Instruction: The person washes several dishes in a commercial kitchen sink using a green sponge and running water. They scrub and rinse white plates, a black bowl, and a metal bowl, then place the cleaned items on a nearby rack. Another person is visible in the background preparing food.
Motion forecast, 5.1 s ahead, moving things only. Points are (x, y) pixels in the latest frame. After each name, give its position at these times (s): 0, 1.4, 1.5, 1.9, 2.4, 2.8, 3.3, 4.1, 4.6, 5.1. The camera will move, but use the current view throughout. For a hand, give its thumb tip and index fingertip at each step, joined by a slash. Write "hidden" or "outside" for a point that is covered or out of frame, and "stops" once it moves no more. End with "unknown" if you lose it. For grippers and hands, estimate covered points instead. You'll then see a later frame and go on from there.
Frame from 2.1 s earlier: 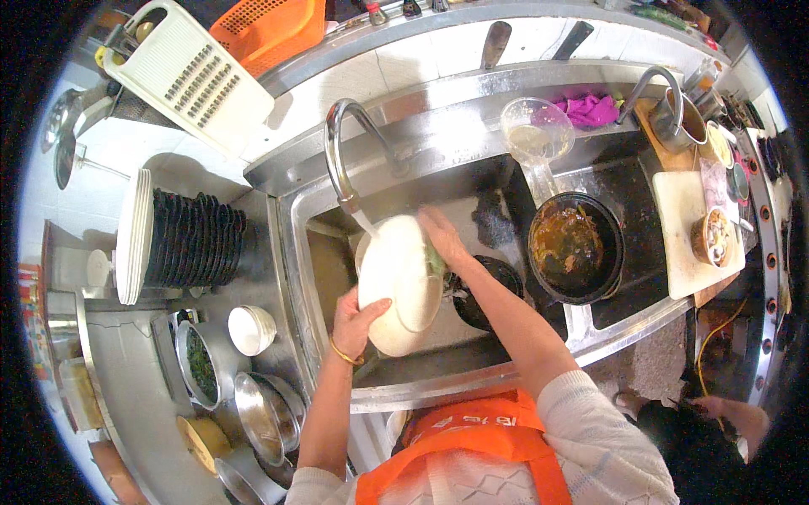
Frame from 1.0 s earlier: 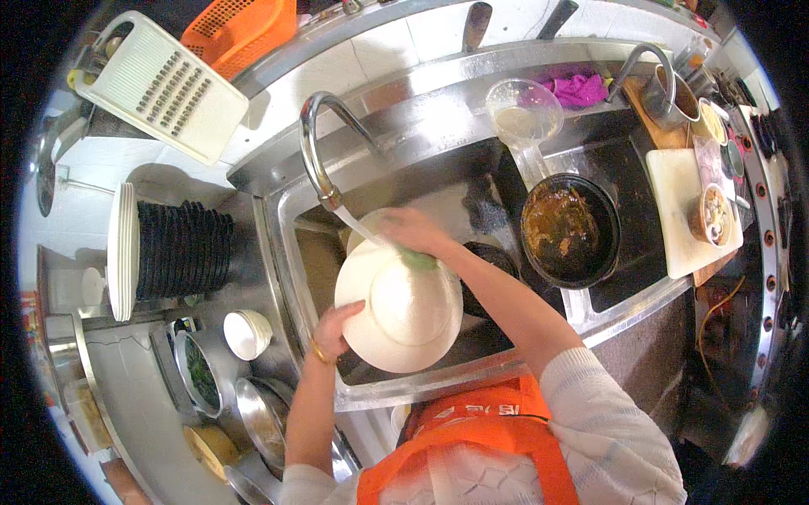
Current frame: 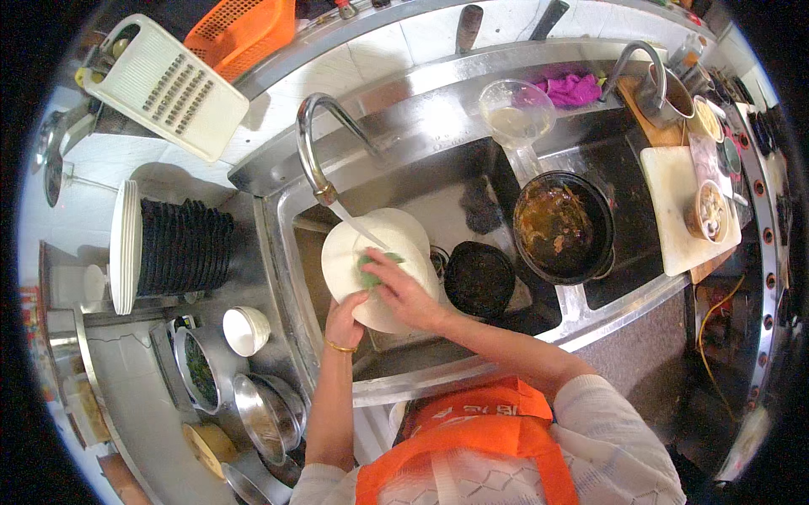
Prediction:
white plate: (377, 273) (382, 251) (386, 241) (383, 309) (219, 346) (110, 257) (119, 249) stops
white plate: (402, 226) (402, 226) (402, 226) (402, 226) (402, 226) (402, 226) (402, 226) (371, 262) (373, 290) (404, 274)
green sponge cloth: (375, 268) (426, 311) (449, 302) (478, 294) (470, 290) (467, 287) (475, 302) (474, 324) (392, 294) (383, 269)
left hand: (362, 294)/(359, 271) (348, 279)/(362, 271) (351, 267)/(367, 260) (335, 318)/(342, 311) (180, 386)/(181, 377) (95, 309)/(101, 305) (187, 311)/(179, 303) (378, 287)/(380, 281) (372, 321)/(372, 294) (382, 304)/(389, 281)
right hand: (382, 285)/(369, 266) (413, 311)/(413, 294) (435, 298)/(437, 282) (465, 290)/(470, 277) (459, 290)/(462, 278) (459, 286)/(460, 279) (465, 292)/(474, 268) (474, 321)/(472, 296) (391, 299)/(380, 277) (387, 297)/(375, 281)

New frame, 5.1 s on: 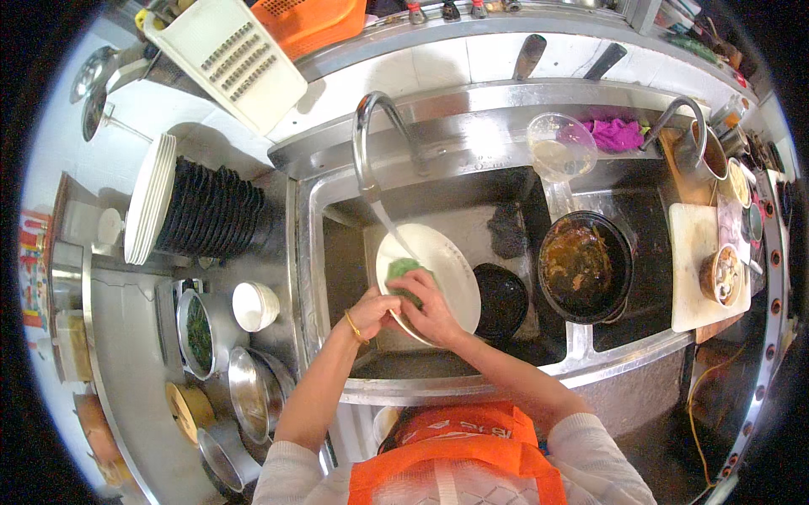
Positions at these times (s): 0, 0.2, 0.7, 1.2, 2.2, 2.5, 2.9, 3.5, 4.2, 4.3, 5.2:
white plate: (429, 283) (439, 289) (434, 277) (416, 271) (429, 283) (426, 289) (430, 298) (438, 308) (422, 294) (419, 294) (408, 282)
green sponge cloth: (404, 274) (411, 247) (412, 248) (421, 284) (407, 273) (422, 231) (389, 262) (424, 236) (394, 257) (409, 253) (402, 283)
left hand: (397, 308)/(408, 287) (407, 306)/(417, 290) (408, 311)/(412, 290) (391, 308)/(394, 284) (410, 322)/(410, 305) (411, 334)/(412, 314) (392, 296)/(398, 291) (403, 311)/(405, 297) (388, 314)/(378, 284) (384, 313)/(373, 283) (381, 315)/(371, 287)
right hand: (403, 302)/(395, 284) (407, 249)/(413, 230) (418, 236)/(420, 232) (418, 279)/(422, 274) (410, 274)/(412, 267) (414, 231)/(420, 223) (390, 239)/(400, 237) (412, 229)/(423, 229) (404, 254)/(410, 238) (412, 252)/(417, 237) (419, 286)/(410, 270)

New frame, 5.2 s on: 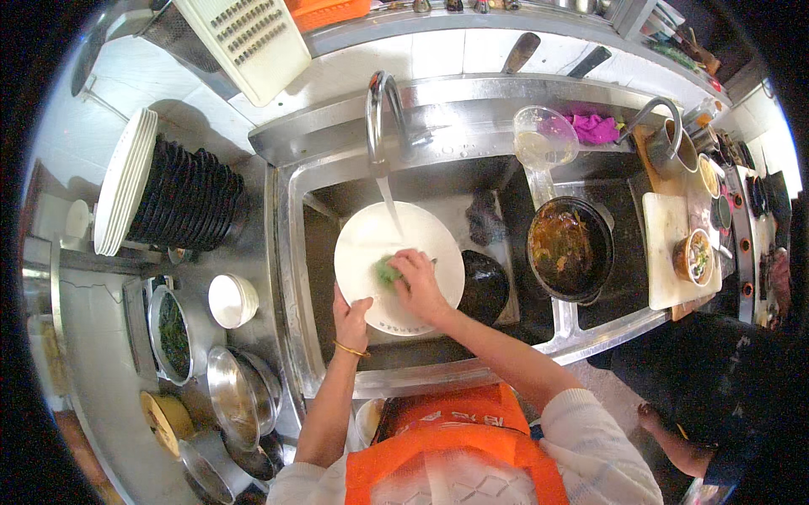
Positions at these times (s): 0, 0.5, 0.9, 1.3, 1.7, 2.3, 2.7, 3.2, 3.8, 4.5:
white plate: (398, 268) (379, 271) (383, 263) (411, 251) (424, 256) (417, 271) (409, 273) (410, 280) (387, 264) (379, 268)
green sponge cloth: (388, 270) (409, 259) (356, 283) (469, 201) (426, 286) (432, 240) (441, 234) (438, 243) (407, 256) (396, 259)
left hand: (369, 303)/(356, 275) (336, 285)/(336, 273) (328, 271)/(332, 260) (354, 253)/(360, 252) (368, 229)/(400, 228) (412, 289)/(409, 275) (402, 303)/(401, 285) (391, 293)/(391, 273) (369, 282)/(370, 260) (352, 284)/(350, 263)
right hand: (405, 273)/(396, 256) (418, 267)/(412, 248) (373, 284)/(369, 266) (456, 210)/(459, 199) (439, 291)/(427, 271) (397, 210)/(395, 196) (422, 200)/(418, 198) (404, 205)/(402, 203) (408, 264)/(412, 234) (408, 279)/(404, 254)

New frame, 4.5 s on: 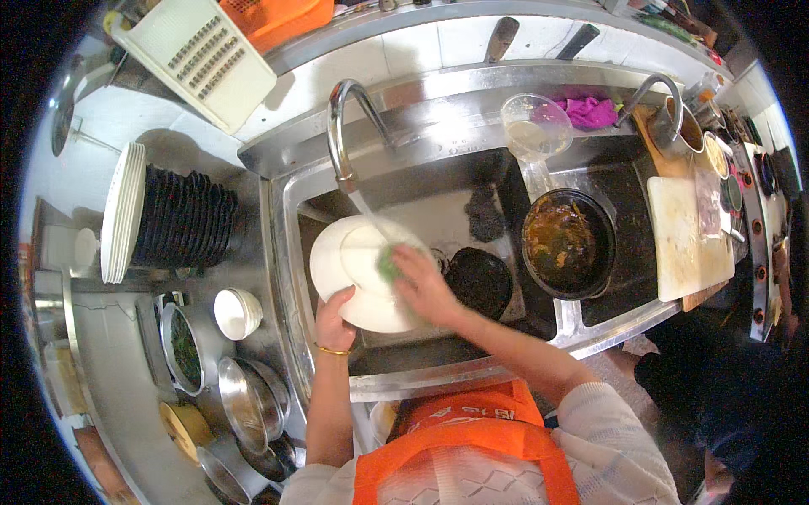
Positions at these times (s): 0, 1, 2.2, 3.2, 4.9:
white plate: (373, 274) (369, 270) (387, 257) (122, 197) (115, 212)
green sponge cloth: (389, 264) (393, 269) hidden (447, 323) (442, 274)
black bowl: (478, 283) (478, 283) (478, 283) (478, 283) (411, 276)
left hand: (347, 292)/(345, 270) (353, 284)/(346, 264) (352, 297)/(351, 284) (100, 257)/(108, 264) (386, 302)/(372, 273)
right hand: (403, 283)/(397, 258) (412, 281)/(400, 261) (436, 264)/(430, 257) (438, 303)/(437, 294) (451, 297)/(458, 268)

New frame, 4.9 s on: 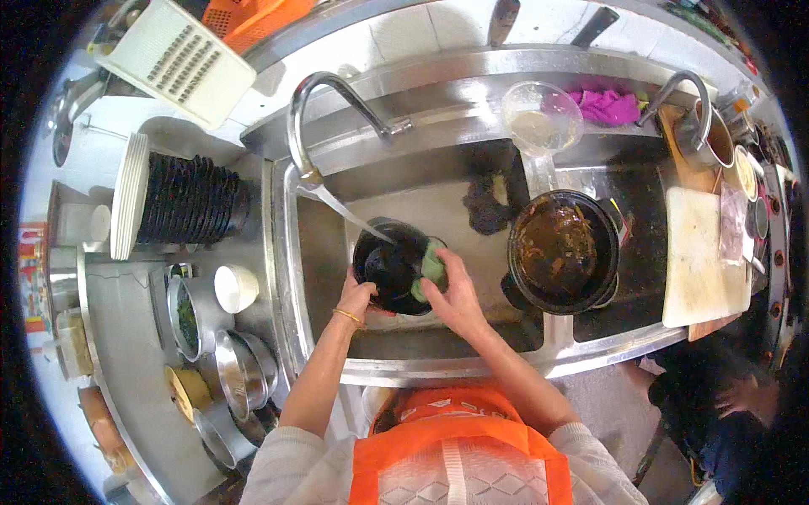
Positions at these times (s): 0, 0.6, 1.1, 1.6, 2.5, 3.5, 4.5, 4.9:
green sponge cloth: (430, 268) (396, 290) (429, 219) (392, 273) hidden (433, 239) (472, 263) (472, 263)
black bowl: (397, 266) (389, 252) (394, 271) (375, 251) (396, 237) (373, 247) (369, 242) (376, 264)
left hand: (375, 289)/(366, 258) (363, 281)/(369, 247) (373, 288)/(371, 252) (346, 249)/(341, 243) (350, 232)/(379, 227) (323, 228)/(349, 223) (394, 288)/(393, 280) (360, 257)/(377, 251)
right hand: (436, 292)/(448, 263) (402, 287)/(392, 275) (424, 233)/(415, 211) (392, 281)/(383, 271) (432, 212)/(415, 212) (414, 256)/(416, 244) (404, 250)/(407, 238) (413, 222)/(422, 207)

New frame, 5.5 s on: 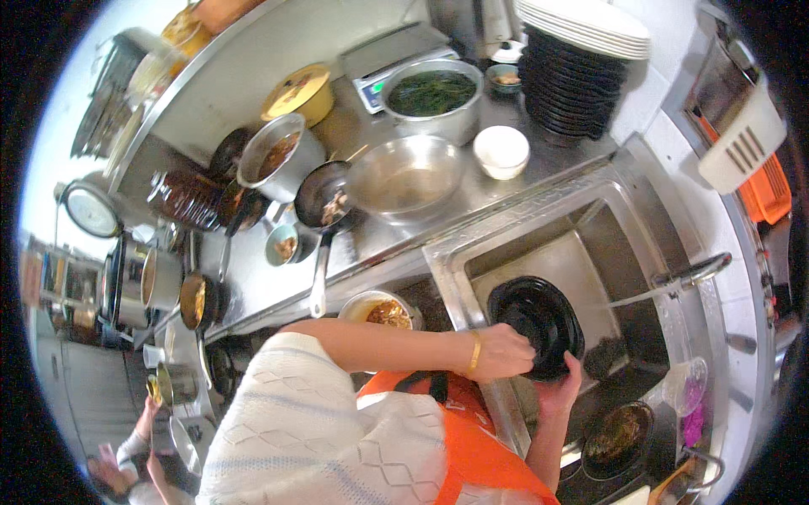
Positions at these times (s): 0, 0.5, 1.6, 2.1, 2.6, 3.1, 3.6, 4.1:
green sponge cloth: (563, 365) (563, 365) (563, 365) (562, 360) (557, 365) (579, 326) (574, 297) (560, 311)
black bowl: (536, 328) (258, 298) (247, 257) (247, 257) (247, 257) (247, 257) (247, 257) hidden
stainless steel bowl: (404, 177) (404, 177) (406, 178) (413, 178) (588, 288) (597, 315) (579, 324) (580, 307)
left hand: (507, 376)/(512, 368) (281, 348)/(269, 336) (367, 197)/(371, 215) (345, 222)/(352, 212) (553, 294)/(552, 287) (553, 326)/(560, 293) (544, 320)/(547, 304) (543, 303)/(559, 280)
right hand: (576, 349)/(559, 332) (537, 328)/(524, 305) (549, 355)/(546, 349) (537, 366)/(550, 361) (558, 373)/(565, 372) (569, 338)/(579, 334) (559, 305)/(575, 290) (553, 326)/(559, 312)

